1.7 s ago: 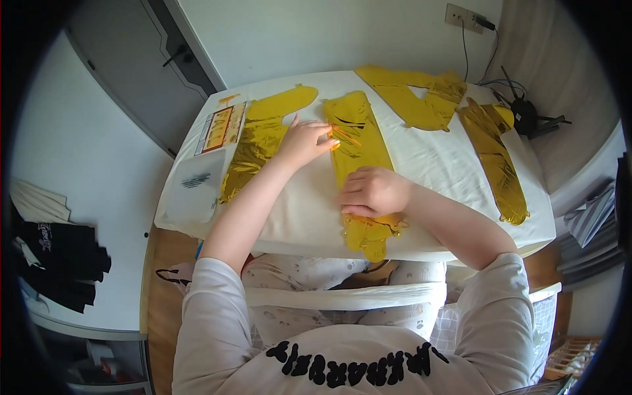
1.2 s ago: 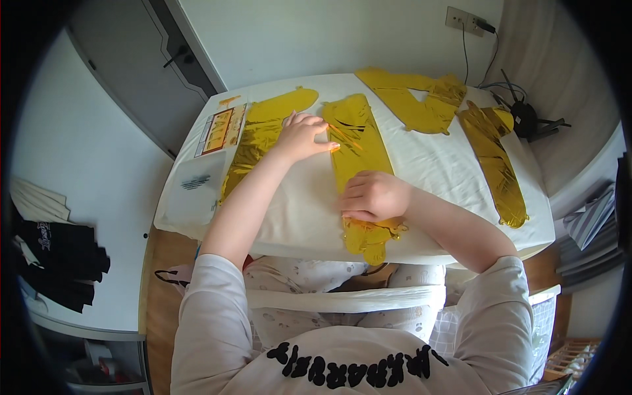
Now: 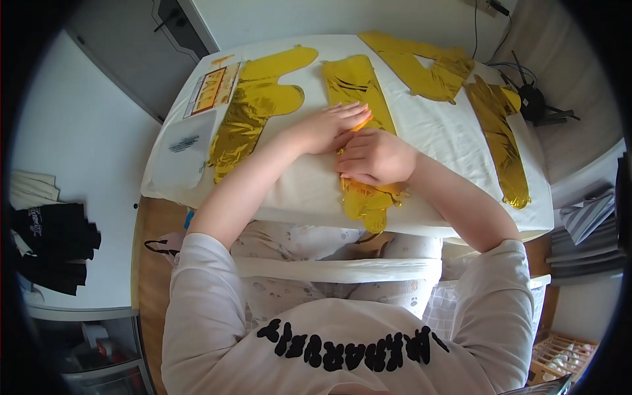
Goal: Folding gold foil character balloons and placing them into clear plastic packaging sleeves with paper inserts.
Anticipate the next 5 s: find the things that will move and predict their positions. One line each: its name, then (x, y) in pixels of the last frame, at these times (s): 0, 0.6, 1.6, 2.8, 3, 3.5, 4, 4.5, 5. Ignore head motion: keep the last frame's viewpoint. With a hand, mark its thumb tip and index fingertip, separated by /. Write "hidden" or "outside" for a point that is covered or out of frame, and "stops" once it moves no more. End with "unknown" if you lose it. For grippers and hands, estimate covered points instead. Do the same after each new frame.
gold foil letter balloon: (363, 133) (369, 141) (377, 141) (375, 141) stops
left hand: (351, 134)/(370, 113) (363, 151)/(371, 111) unknown
right hand: (349, 177)/(343, 171) (398, 143)/(407, 141) (397, 160)/(412, 150) (408, 160)/(409, 123) (404, 159)/(404, 119) (388, 164)/(380, 153) (386, 172)/(380, 162) (387, 195)/(380, 162) (386, 165)/(383, 144)

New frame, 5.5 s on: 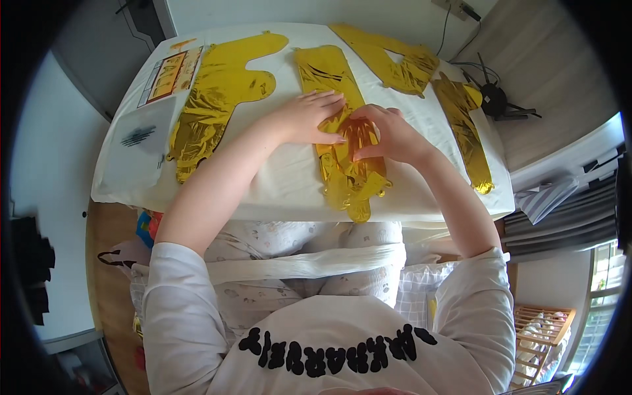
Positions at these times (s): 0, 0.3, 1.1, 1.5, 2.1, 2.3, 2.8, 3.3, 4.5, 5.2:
gold foil letter balloon: (342, 130) (342, 131) (344, 129) (341, 129) (340, 134) (347, 151) (352, 173) (353, 173) (353, 168) (356, 164)
right hand: (360, 156)/(353, 120) (362, 166)/(351, 120) (337, 212)/(326, 170) (358, 183)/(350, 155) (387, 151)/(372, 138) (390, 176)/(378, 160) (383, 210)/(379, 194) (380, 213)/(363, 198) (379, 218)/(362, 203) (385, 206)/(368, 193)

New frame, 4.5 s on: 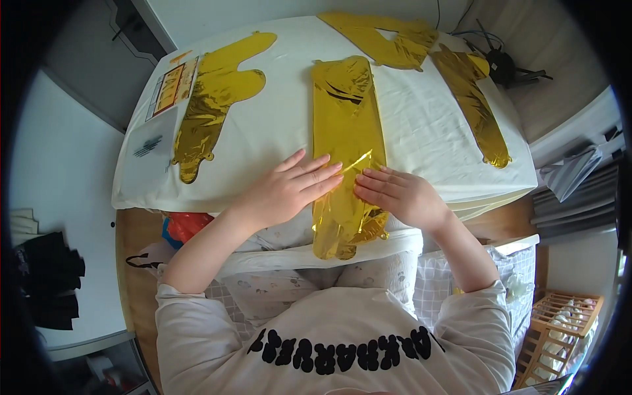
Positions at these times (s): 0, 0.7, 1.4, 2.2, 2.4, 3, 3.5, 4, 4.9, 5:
gold foil letter balloon: (348, 151) (349, 146) (349, 148) (346, 124) (351, 117) stops
left hand: (316, 194)/(337, 177) (310, 177)/(341, 153) (313, 185)/(332, 166) (309, 160)/(303, 159) (322, 153)/(314, 122) (321, 165)/(303, 111) (321, 166)/(303, 113) (319, 161)/(301, 112) (359, 215)/(363, 168) (360, 215)/(364, 168)
right hand: (380, 200)/(360, 186) (387, 188)/(365, 174) (382, 194)/(363, 185) (368, 150)/(363, 153) (369, 145)/(363, 147) (365, 146)/(364, 147) (368, 152)/(368, 152) (366, 151)/(373, 151) (387, 178)/(394, 171) (387, 177)/(394, 170)

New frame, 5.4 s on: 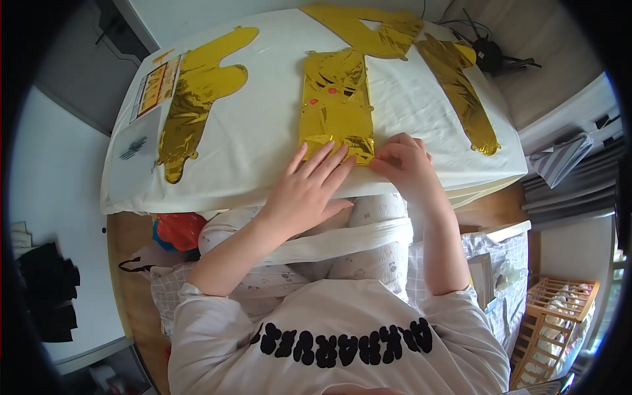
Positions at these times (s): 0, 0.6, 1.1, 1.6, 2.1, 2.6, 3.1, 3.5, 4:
gold foil letter balloon: (337, 109) (338, 104) (345, 114) (350, 117) (355, 116) stops
left hand: (346, 204)/(350, 158) (342, 203)/(349, 153) (291, 176)/(292, 149) (308, 184)/(309, 164) (315, 184)/(318, 164) (314, 185)/(315, 163) (362, 197)/(382, 154) (366, 171)/(394, 151) (365, 170)/(390, 155)
right hand: (374, 166)/(379, 161) (360, 188)/(360, 156) (377, 186)/(373, 168) (378, 180)/(377, 171) (380, 180)/(382, 172) (381, 182)/(382, 173) (383, 184)/(380, 173) (380, 186)/(379, 175) (406, 184)/(392, 176)

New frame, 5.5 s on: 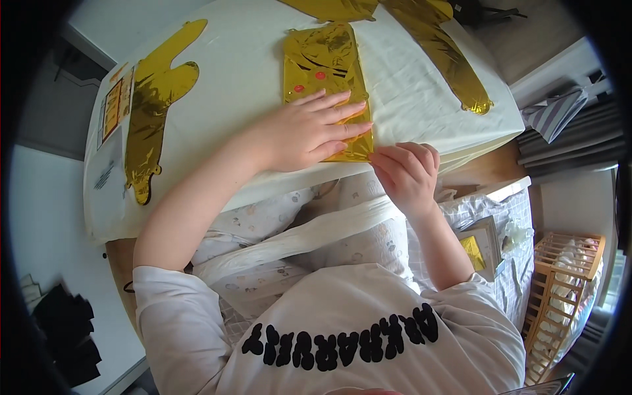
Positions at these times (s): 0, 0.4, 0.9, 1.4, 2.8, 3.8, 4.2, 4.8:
gold foil letter balloon: (326, 91) (327, 90) (326, 90) (326, 92) (322, 93) (317, 118) (319, 120) (315, 114)
left hand: (345, 149)/(369, 126) (343, 148)/(369, 126) (340, 148)/(369, 128) (341, 150)/(370, 129) (336, 153)/(359, 124) (296, 183)/(328, 161) (291, 185)/(331, 164) (289, 172)/(317, 127)
right hand: (374, 163)/(375, 155) (377, 168)/(377, 159) (369, 163)/(376, 159) (369, 158)/(375, 161) (363, 160)/(361, 153) (362, 151)/(343, 125) (367, 152)/(348, 132) (364, 148)/(352, 129)

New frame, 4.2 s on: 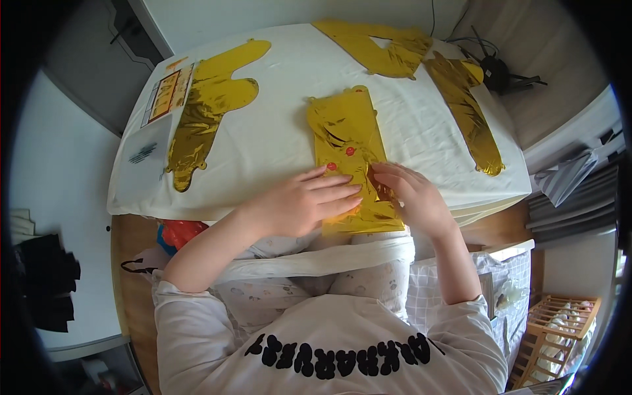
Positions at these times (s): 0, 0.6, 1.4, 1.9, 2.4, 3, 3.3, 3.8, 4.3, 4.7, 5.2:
gold foil letter balloon: (354, 160) (353, 155) (354, 164) (353, 160) (356, 138) (354, 132) stops
left hand: (319, 211)/(357, 200) (321, 198)/(354, 166) (324, 196)/(348, 164) (317, 189)/(326, 164) (326, 175)/(317, 168) (324, 167)/(309, 163) (318, 159)/(305, 160) (319, 150)/(308, 137) (360, 152)/(377, 121) (361, 155)/(376, 125) (360, 162)/(377, 126)
right hand: (389, 195)/(377, 175) (387, 191)/(380, 174) (388, 193)/(373, 183) (389, 189)/(374, 180) (383, 162)/(388, 146) (374, 146)/(379, 139) (369, 142)/(379, 138) (369, 142)/(381, 135) (370, 135)/(381, 130) (384, 163)/(397, 122) (388, 169)/(386, 130)

